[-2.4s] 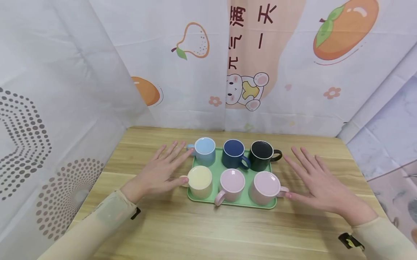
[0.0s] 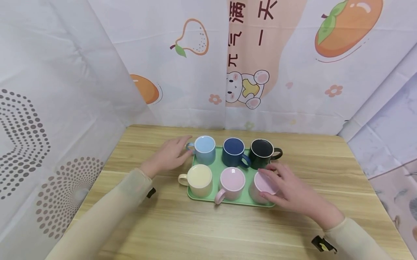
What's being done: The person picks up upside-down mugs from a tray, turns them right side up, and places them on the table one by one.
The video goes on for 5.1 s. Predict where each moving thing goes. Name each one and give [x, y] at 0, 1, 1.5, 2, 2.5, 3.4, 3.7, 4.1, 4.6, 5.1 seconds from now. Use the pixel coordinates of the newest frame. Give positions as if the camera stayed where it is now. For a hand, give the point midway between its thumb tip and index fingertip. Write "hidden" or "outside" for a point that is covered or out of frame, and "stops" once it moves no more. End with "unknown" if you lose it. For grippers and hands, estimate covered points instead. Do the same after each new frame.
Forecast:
light blue mug: [205, 149] [205, 150] [203, 134] [206, 120] [214, 122] [230, 121] [236, 122] [242, 121] [271, 118] [295, 124]
left hand: [190, 144] [190, 147] [186, 133] [199, 136] [215, 142] [231, 145] [235, 144] [236, 143] [213, 159] [204, 179]
right hand: [260, 184] [260, 185] [260, 186] [260, 187] [261, 182] [233, 138] [235, 139] [241, 139] [269, 133] [296, 138]

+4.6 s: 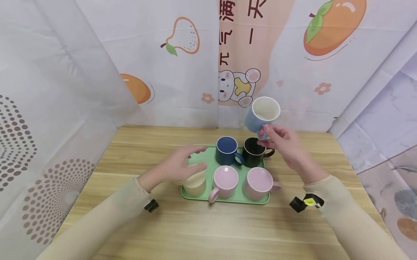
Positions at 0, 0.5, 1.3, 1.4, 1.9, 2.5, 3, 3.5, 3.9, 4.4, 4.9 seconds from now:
light blue mug: [263, 116] [286, 122] [289, 135] stops
black mug: [253, 152] [253, 152] [253, 152] [253, 152] [253, 152] [253, 152] [253, 152] [253, 152] [255, 153] [258, 154] [268, 137]
left hand: [206, 157] [198, 178] stops
right hand: [261, 131] [287, 135] [291, 147] [291, 147] [291, 146] [289, 142] [268, 147] [269, 150] [270, 149] [274, 144] [285, 133]

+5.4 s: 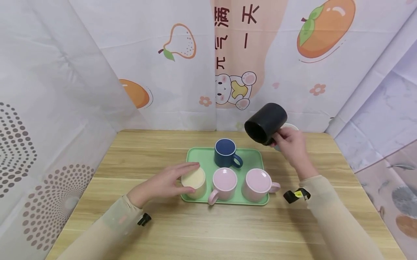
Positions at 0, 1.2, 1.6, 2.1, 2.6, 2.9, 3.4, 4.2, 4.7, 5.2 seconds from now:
black mug: [265, 123] [240, 125] [236, 126] [232, 123] [220, 118] [201, 117] [171, 122] [161, 133] stops
left hand: [195, 180] [212, 163] [231, 147] [232, 144] [215, 137] [195, 135] [164, 137] [155, 141] stops
right hand: [272, 136] [238, 145] [231, 146] [230, 146] [239, 151] [248, 164] [257, 181] stops

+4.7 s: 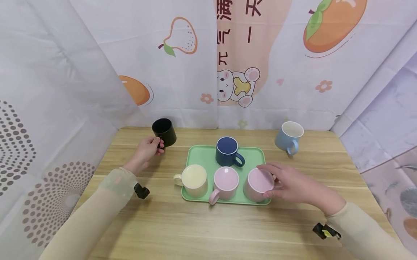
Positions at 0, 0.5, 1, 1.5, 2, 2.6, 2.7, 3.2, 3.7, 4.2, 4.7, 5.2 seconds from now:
pale yellow mug: [195, 181] [195, 181] [195, 181] [195, 181] [195, 181] [195, 181] [195, 181] [195, 181] [195, 181] [196, 178] [192, 167] [189, 156]
left hand: [158, 141] [159, 140] [159, 141] [159, 140] [151, 140] [163, 159] [166, 163] [176, 178] [179, 179] [179, 173] [174, 158] [173, 152]

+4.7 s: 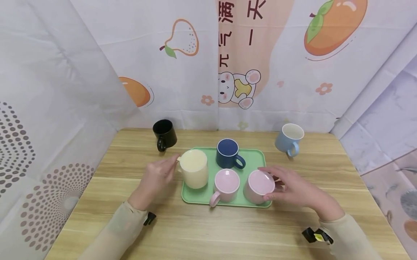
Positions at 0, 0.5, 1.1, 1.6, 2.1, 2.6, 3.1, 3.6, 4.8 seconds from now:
pale yellow mug: [194, 169] [191, 157] [193, 140] [195, 140] [205, 144] [203, 142] [210, 136] [223, 132] [266, 128]
left hand: [175, 159] [174, 154] [196, 149] [202, 157] [211, 158] [210, 157] [217, 157] [215, 171] [225, 182]
right hand: [260, 186] [261, 186] [261, 185] [247, 170] [209, 163] [205, 162] [215, 156] [234, 148] [269, 139]

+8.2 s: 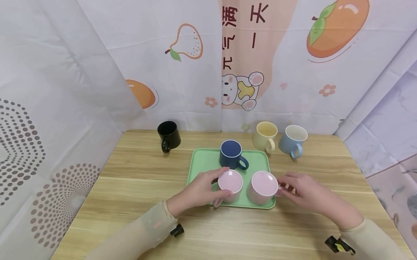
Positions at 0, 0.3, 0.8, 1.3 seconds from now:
right hand: [277, 192] [277, 193] [276, 195] [278, 183]

